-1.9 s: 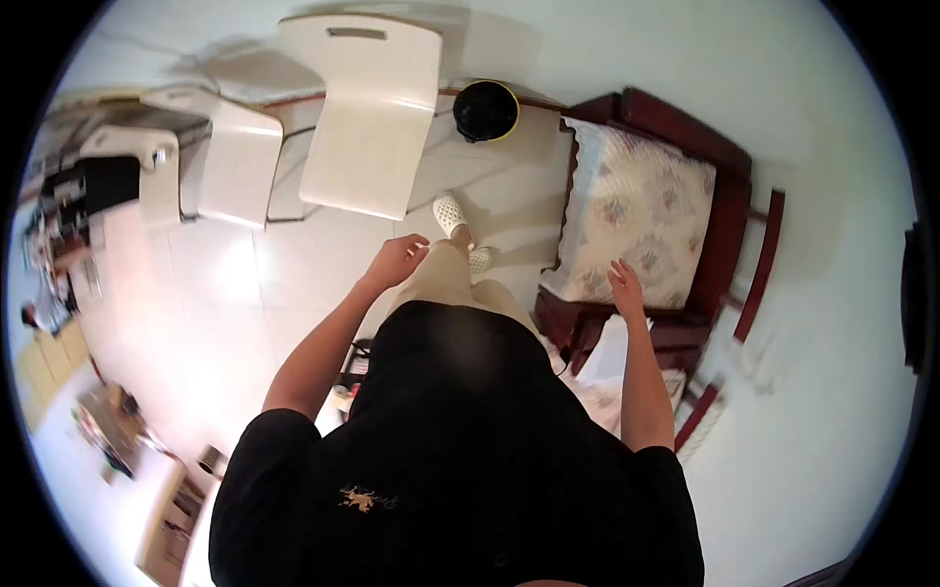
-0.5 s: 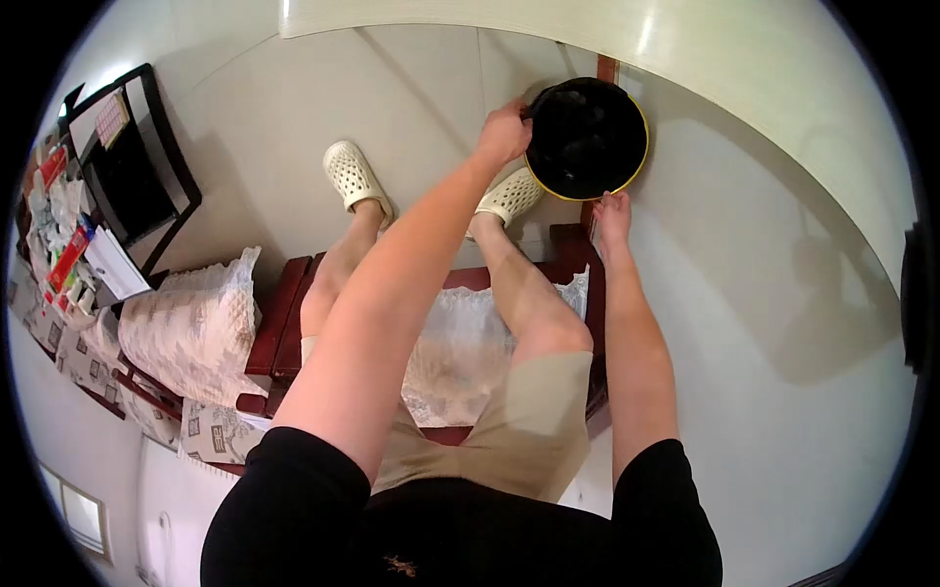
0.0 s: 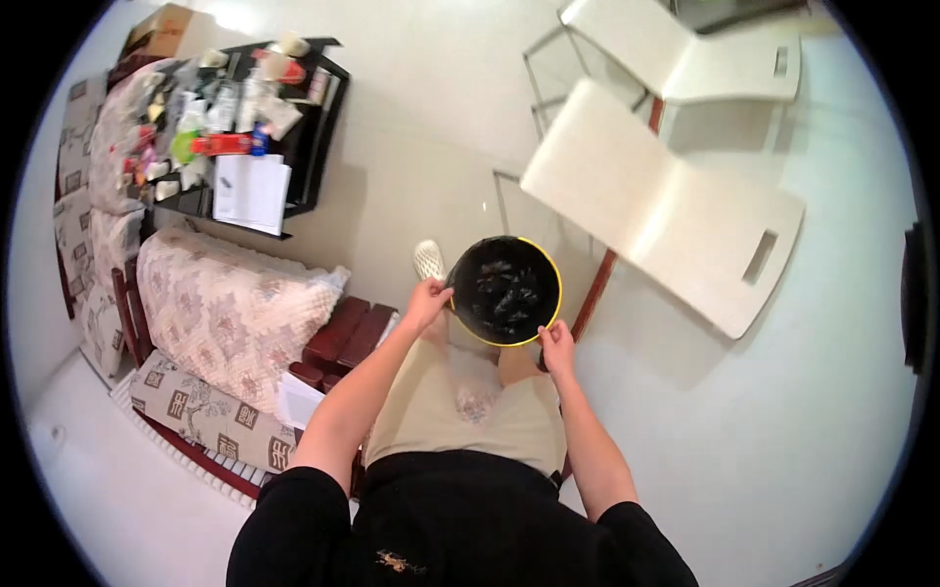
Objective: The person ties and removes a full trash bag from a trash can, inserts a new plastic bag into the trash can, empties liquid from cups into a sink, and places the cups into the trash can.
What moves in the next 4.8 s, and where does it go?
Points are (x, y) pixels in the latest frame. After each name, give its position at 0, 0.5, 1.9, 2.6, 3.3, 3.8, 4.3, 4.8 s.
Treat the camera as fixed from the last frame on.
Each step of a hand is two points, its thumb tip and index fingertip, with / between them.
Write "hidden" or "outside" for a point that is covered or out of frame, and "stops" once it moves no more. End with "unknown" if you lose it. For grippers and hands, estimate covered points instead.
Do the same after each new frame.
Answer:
black ribbed trash can with yellow rim: (505, 292) (326, 139) hidden hidden hidden hidden hidden hidden
used black trash bag: (502, 291) (346, 139) hidden hidden hidden hidden hidden hidden
left hand: (452, 288)/(445, 289) (254, 131)/(255, 125) unknown
right hand: (540, 326)/(546, 331) (435, 176)/(449, 183) unknown

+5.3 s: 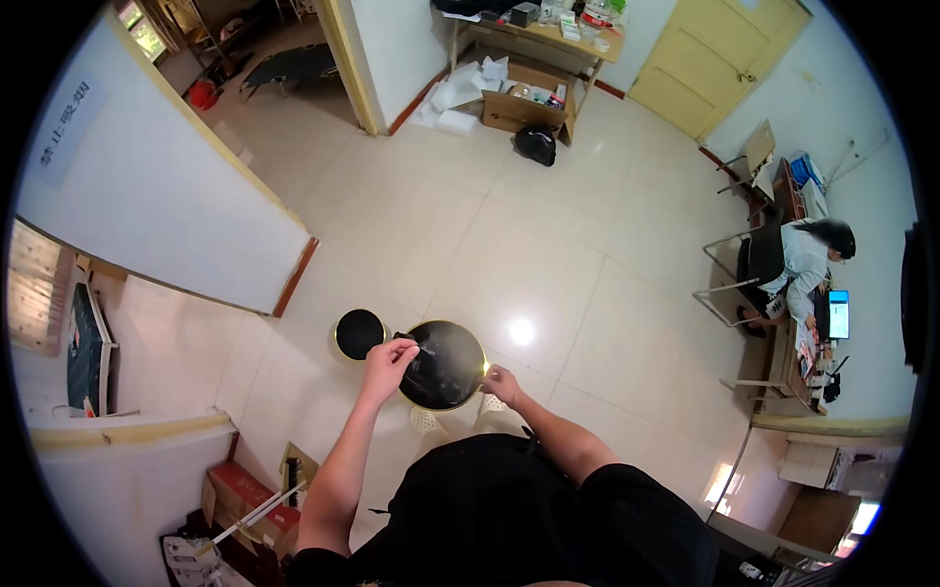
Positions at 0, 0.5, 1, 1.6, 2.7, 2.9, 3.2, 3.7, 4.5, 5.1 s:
left hand: (416, 349)/(416, 348) (423, 365)/(422, 364) (430, 377)/(429, 375) (409, 410)/(409, 410) (641, 499)/(637, 494) (686, 507)/(688, 495) (740, 481)/(737, 473) (812, 483)/(810, 480) (836, 470)/(834, 470) (838, 481)/(838, 479)
right hand: (480, 377)/(484, 378) (477, 384)/(483, 384) (465, 383)/(469, 382) (472, 381)/(476, 380) (642, 582)/(641, 579) (694, 577)/(693, 574) (725, 565)/(723, 563) (762, 544)/(760, 542) (816, 517)/(815, 515) (833, 518)/(833, 516)

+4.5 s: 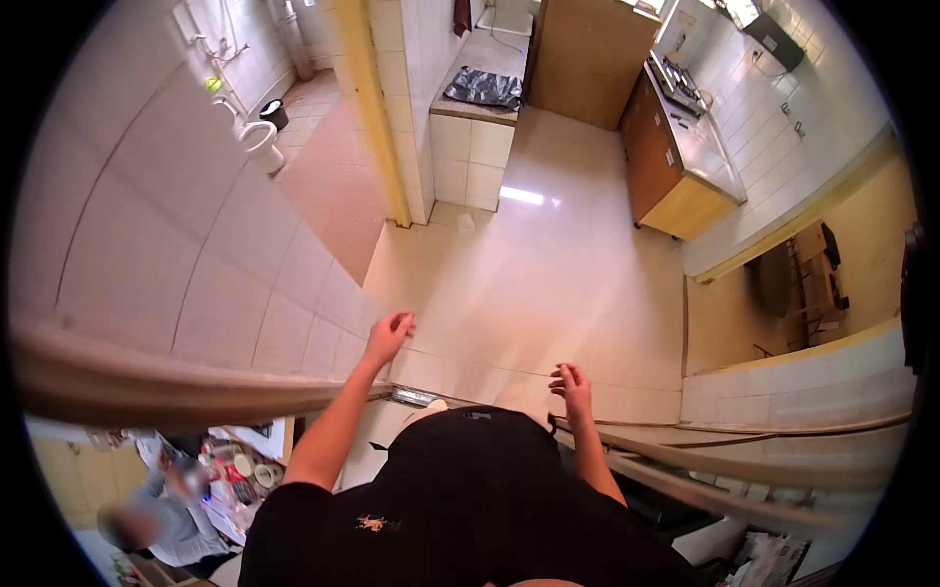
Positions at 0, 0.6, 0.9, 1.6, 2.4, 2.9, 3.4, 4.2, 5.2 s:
new black plastic bag: (483, 88) (483, 88) (483, 88) (483, 88) (491, 58) (492, 60) (492, 62) (530, 113) (563, 154)
left hand: (409, 317)/(412, 316) (481, 134)/(476, 135) (480, 93)/(469, 92) (467, 84)/(457, 84) (503, 59)/(502, 56) (504, 59)/(499, 60) (505, 55)/(503, 55) (552, 118)/(551, 124) (606, 166)/(597, 166)
right hand: (564, 367)/(557, 366) (589, 112)/(584, 115) (579, 89)/(576, 92) (538, 59)/(537, 62) (510, 49)/(502, 46) (505, 56)/(501, 54) (502, 59)/(499, 59) (462, 74)/(460, 75) (516, 130)/(524, 151)

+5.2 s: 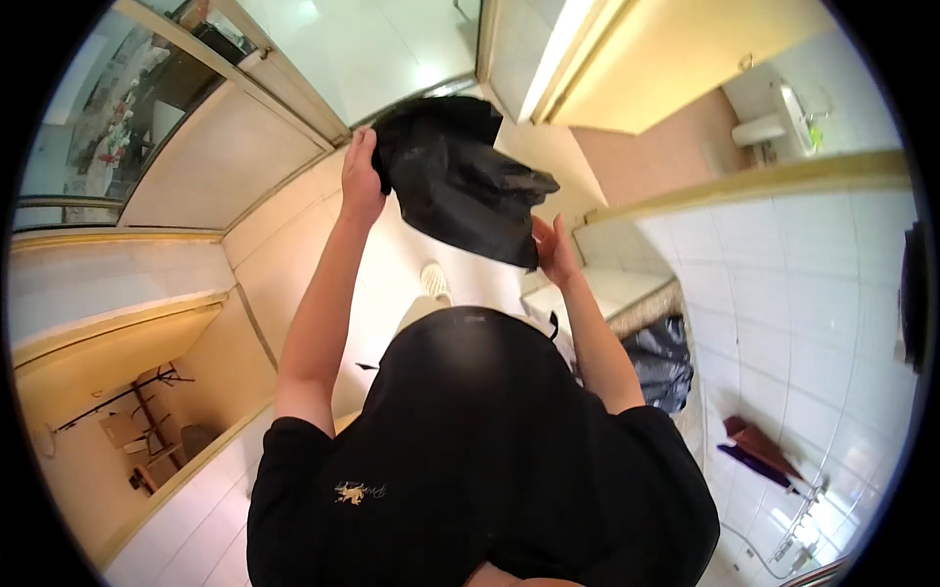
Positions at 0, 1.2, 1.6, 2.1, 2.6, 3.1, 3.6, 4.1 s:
new black plastic bag: (458, 176) outside outside outside outside outside outside outside
left hand: (367, 133)/(383, 128) outside outside outside outside outside outside outside
right hand: (557, 216)/(524, 213) outside outside outside outside outside outside outside

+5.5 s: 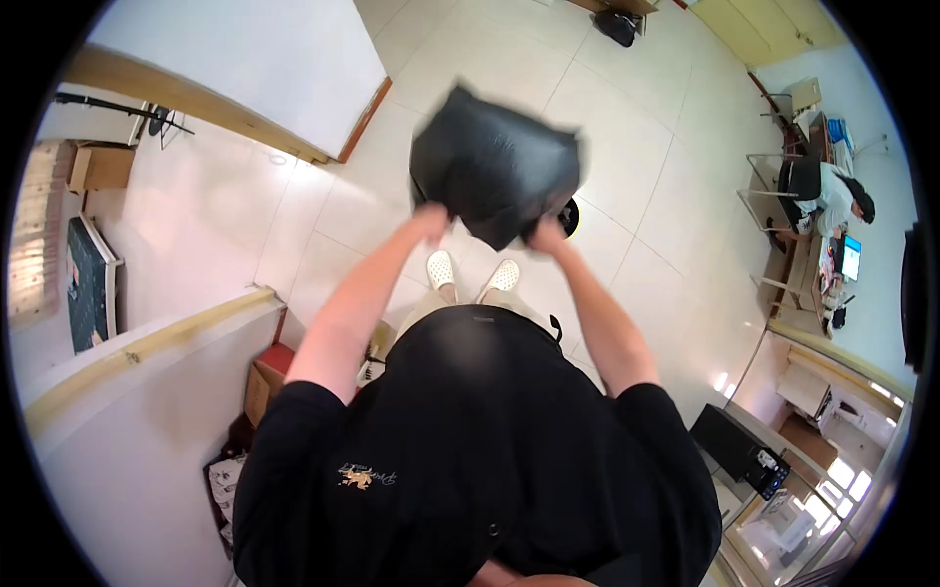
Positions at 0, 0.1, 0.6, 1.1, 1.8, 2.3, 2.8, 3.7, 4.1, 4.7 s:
new black plastic bag: (493, 164) (473, 245) (493, 227) (483, 161) (456, 160) (480, 152) (476, 147) (470, 151) (471, 156) (463, 163)
left hand: (445, 215)/(447, 207) (435, 271)/(437, 273) (476, 179)/(484, 159) (444, 101)/(428, 94) (412, 140)/(415, 145) (451, 167)/(450, 170) (468, 155)/(468, 149) (446, 131)/(452, 127) (447, 137)/(452, 136) (432, 163)/(427, 163)
right hand: (530, 235)/(533, 225) (520, 289)/(520, 282) (507, 194)/(517, 150) (480, 258)/(460, 221) (537, 222)/(538, 210) (502, 159)/(496, 143) (490, 161)/(491, 146) (519, 168)/(518, 165) (506, 179)/(514, 169) (478, 196)/(480, 194)

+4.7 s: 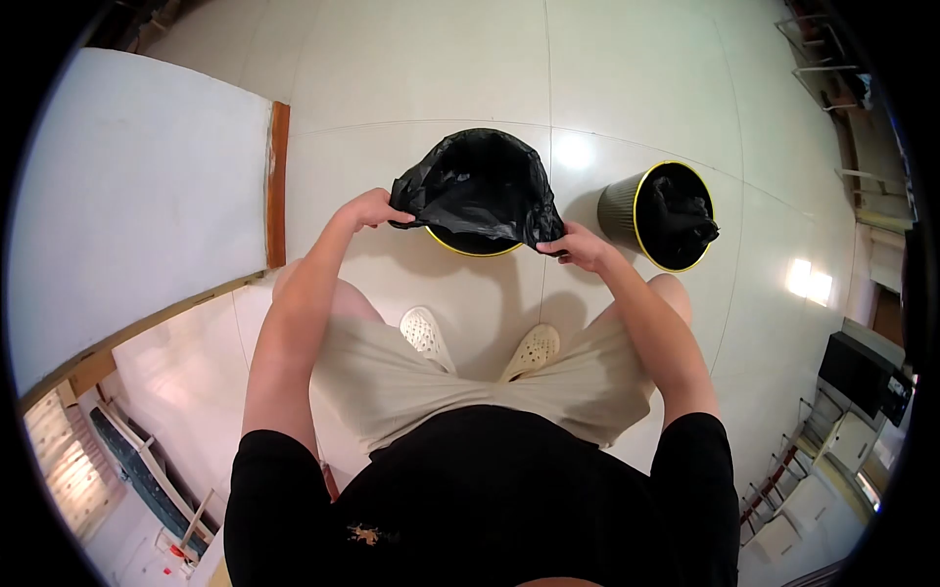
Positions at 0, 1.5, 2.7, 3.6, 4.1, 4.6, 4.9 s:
black ribbed trash can with yellow rim: (476, 203) (476, 203) (476, 203) (525, 204) (527, 185) stops
used black trash bag: (681, 216) (681, 216) (672, 207) (728, 205) (702, 149) (560, 158) (533, 160)
new black plastic bag: (476, 188) (454, 228) (508, 206) (506, 198) (523, 179) (517, 186) (523, 190)
left hand: (412, 219)/(402, 221) (475, 214)/(481, 200) (495, 253)/(498, 233) (446, 203)/(441, 196) (470, 191)/(465, 187) stops
right hand: (539, 248)/(538, 235) (521, 211)/(523, 194) (678, 197)/(683, 185) (840, 204)/(843, 192) unknown

